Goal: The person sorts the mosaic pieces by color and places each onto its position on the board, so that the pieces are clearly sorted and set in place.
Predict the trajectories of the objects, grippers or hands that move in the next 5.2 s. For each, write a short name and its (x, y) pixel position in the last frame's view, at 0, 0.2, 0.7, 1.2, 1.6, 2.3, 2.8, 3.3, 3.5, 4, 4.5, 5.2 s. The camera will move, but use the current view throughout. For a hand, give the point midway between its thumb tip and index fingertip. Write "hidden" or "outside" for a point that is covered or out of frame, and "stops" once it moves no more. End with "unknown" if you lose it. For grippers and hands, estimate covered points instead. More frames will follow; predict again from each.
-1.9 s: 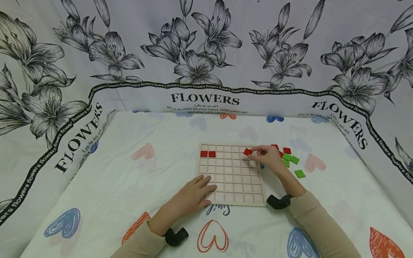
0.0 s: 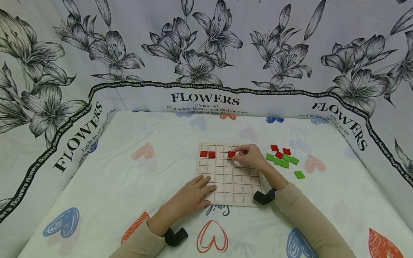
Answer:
red square mosaic tile: (231, 154) (229, 153) (226, 154) (223, 154) (222, 154) stops
right hand: (228, 155) (226, 155) (223, 155) (221, 155) (219, 155) (217, 155) (216, 155) (216, 155) (216, 155) (220, 155) (224, 157) (232, 157)

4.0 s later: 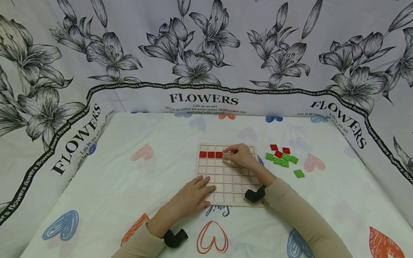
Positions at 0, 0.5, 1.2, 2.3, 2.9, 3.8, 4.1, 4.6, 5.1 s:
right hand: (219, 155) (223, 157) (231, 157) (255, 154) (268, 151) (280, 147) (284, 147) (285, 149) (285, 150)

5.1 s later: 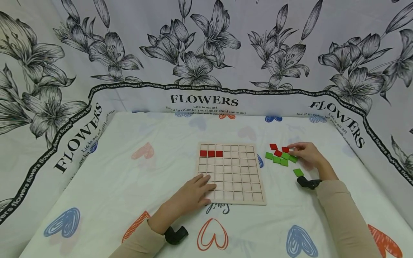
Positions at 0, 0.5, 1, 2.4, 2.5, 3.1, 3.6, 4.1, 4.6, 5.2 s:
red square mosaic tile: (286, 150) (286, 149) (286, 148) (282, 152) (281, 151) (279, 153) (274, 153) (270, 153) (264, 154) (260, 155)
right hand: (285, 150) (285, 150) (285, 149) (282, 153) (281, 153) (277, 154) (274, 155) (269, 156) (263, 156) (260, 157)

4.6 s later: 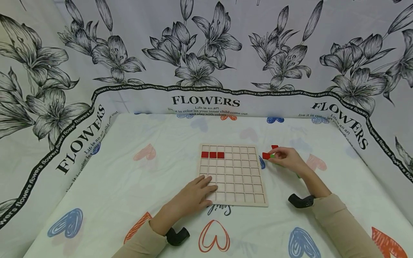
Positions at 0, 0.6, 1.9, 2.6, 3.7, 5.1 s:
red square mosaic tile: (266, 156) (262, 156) (252, 155) (248, 153) (240, 153) (232, 153)
right hand: (265, 158) (262, 159) (251, 156) (248, 155) (238, 155) (230, 154)

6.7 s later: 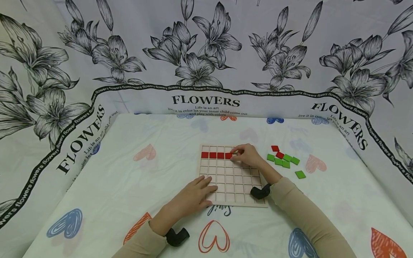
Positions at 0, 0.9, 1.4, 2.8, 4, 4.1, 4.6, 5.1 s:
right hand: (226, 157) (227, 157) (229, 156) (247, 153) (264, 147) (265, 147) (270, 146) (274, 145)

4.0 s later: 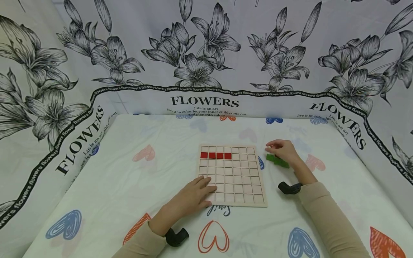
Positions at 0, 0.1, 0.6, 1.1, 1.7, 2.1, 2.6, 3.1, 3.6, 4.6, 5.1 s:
right hand: (263, 147) (264, 147) (269, 147) (274, 145) (273, 147) (274, 148) (272, 147) (272, 147) (272, 147) (271, 150) (268, 151)

